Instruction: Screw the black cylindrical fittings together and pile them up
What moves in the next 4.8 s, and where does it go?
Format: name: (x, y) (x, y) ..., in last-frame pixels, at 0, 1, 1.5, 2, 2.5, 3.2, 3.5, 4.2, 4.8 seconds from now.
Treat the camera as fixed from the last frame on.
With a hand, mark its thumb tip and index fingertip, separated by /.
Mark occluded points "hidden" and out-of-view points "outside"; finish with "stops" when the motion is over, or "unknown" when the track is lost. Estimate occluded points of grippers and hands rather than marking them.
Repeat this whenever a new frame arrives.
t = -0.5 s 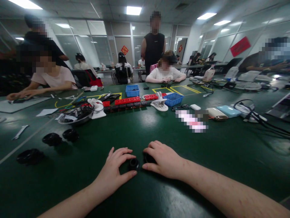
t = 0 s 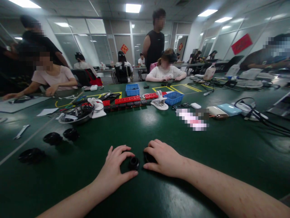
black cylindrical fitting: (134, 163) (96, 145) (67, 149) (62, 149) stops
black cylindrical fitting: (148, 157) (148, 157) (148, 157) (148, 157) (151, 160) (152, 159) (151, 160) (141, 148) (136, 145)
left hand: (133, 170)/(134, 157) (100, 147)/(93, 146) (72, 148)/(62, 154) unknown
right hand: (144, 168)/(145, 154) (146, 172)/(145, 155) (146, 172)/(145, 156) (146, 171)/(144, 155) (153, 181)/(144, 150) (162, 172)/(153, 143) stops

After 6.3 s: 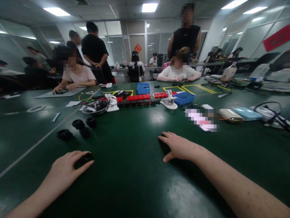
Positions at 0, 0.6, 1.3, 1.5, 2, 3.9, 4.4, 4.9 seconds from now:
black cylindrical fitting: (84, 160) (70, 133) (77, 130) (76, 130) (81, 131) hidden hidden hidden
left hand: (91, 160)/(89, 155) (78, 131)/(73, 126) (82, 130)/(78, 123) (81, 130)/(78, 123) (85, 132)/(81, 125) unknown

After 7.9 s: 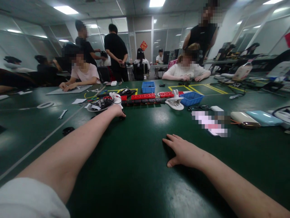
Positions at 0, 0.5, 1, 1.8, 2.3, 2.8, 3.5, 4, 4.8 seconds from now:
black cylindrical fitting: (121, 116) (127, 113) (132, 110) (139, 114) stops
black cylindrical fitting: (96, 121) (96, 121) (96, 121) (96, 121) (96, 121) (111, 124) (134, 128) (153, 122) (149, 113)
left hand: (123, 112)/(122, 110) (144, 115)/(143, 112) (135, 111)/(133, 109) (141, 109)/(140, 103) (104, 105)/(102, 102) unknown

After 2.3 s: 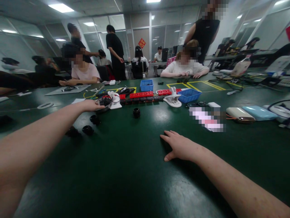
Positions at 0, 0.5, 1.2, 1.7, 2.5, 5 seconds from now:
black cylindrical fitting: (95, 119) (110, 122) (133, 125) (151, 119) (148, 111) (146, 112)
black cylindrical fitting: (72, 131) (72, 131) (72, 131) (72, 131) (72, 131) (79, 125)

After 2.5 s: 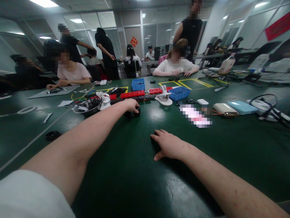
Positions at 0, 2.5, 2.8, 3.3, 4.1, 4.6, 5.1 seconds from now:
black cylindrical fitting: (53, 136) (60, 130) (82, 129) (120, 128) hidden hidden (126, 117)
left hand: (137, 109)/(138, 107) (66, 122)/(64, 119) unknown

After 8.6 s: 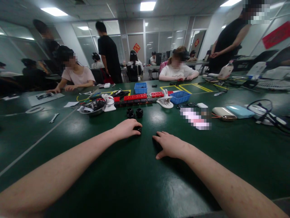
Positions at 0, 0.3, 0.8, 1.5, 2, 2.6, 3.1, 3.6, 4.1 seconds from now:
black cylindrical fitting: (138, 129) (142, 122) (142, 116) (141, 115) stops
left hand: (140, 133)/(143, 127) (144, 126)/(146, 121) (144, 119)/(145, 115) unknown

